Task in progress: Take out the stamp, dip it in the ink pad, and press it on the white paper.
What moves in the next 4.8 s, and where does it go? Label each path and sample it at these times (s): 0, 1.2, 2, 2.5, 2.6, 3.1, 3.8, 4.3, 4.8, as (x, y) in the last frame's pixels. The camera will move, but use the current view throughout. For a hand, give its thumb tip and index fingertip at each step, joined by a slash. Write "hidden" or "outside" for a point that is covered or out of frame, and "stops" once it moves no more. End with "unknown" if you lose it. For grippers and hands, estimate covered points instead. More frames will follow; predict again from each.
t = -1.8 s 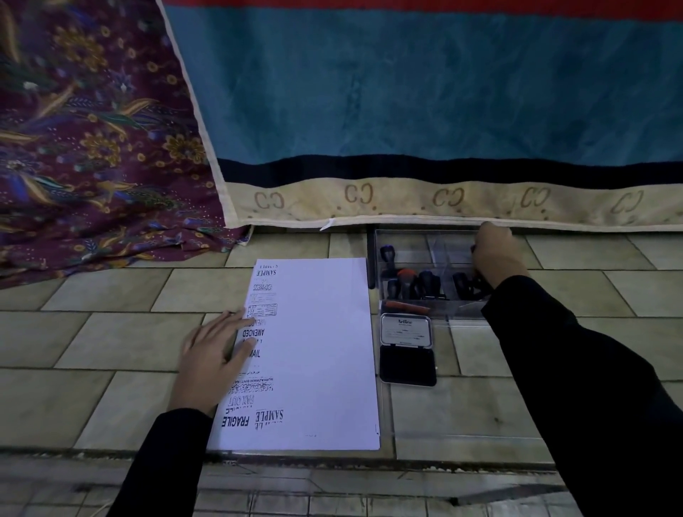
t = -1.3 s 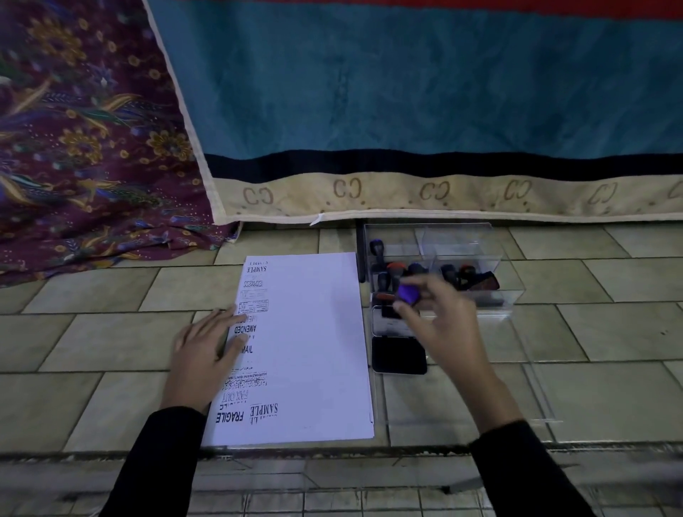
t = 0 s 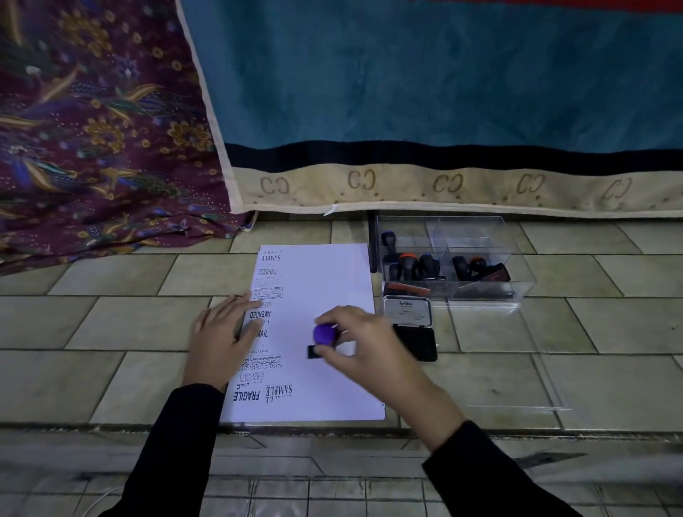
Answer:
purple-topped rubber stamp: (323, 340) (411, 314) (410, 331) (308, 339) (298, 344) (289, 353) (339, 277) (411, 227) (411, 238)
right hand: (320, 346)/(319, 324) (403, 318)/(406, 291) (403, 338)/(405, 320) (304, 337)/(305, 316) (292, 341)/(292, 322) (286, 350)/(285, 337) (338, 277)/(349, 253) (413, 216)/(414, 210) (414, 231)/(416, 233)

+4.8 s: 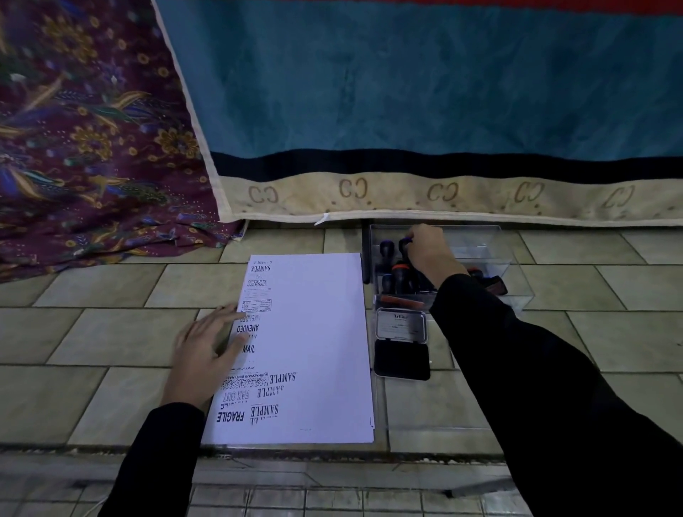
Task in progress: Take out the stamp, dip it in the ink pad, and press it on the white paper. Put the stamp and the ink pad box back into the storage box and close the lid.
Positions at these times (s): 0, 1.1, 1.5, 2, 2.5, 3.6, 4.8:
Artline ink pad box: (401, 344) (403, 348) (404, 358) (403, 366) (423, 338) (458, 251) (461, 255)
left hand: (246, 333)/(247, 314) (402, 382)/(375, 333) (404, 383)/(372, 338) (396, 373)/(379, 342) (368, 336)/(364, 323) (364, 345)/(369, 339) (372, 359)/(369, 366)
right hand: (408, 241)/(411, 242) (420, 316)/(422, 317) (424, 332)/(425, 325) (412, 382)/(413, 367) (417, 357)/(408, 319) (453, 268)/(454, 253) (549, 376)/(544, 368)

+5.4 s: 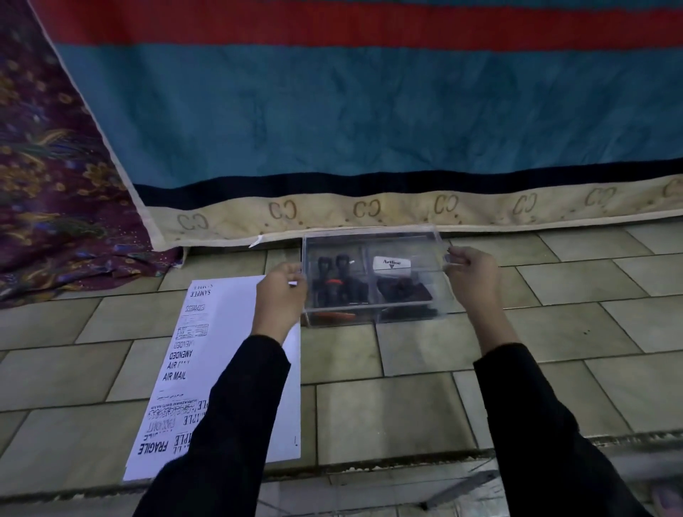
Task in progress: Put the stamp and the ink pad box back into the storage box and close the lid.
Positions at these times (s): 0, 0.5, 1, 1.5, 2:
left hand: (301, 276)/(300, 265) (307, 277)/(303, 267) (309, 279)/(302, 269) (309, 279)/(302, 274) (306, 280)/(305, 279)
right hand: (450, 266)/(449, 251) (444, 265)/(438, 256) (445, 264)/(437, 256) (439, 264)/(437, 261) (439, 270)/(435, 274)

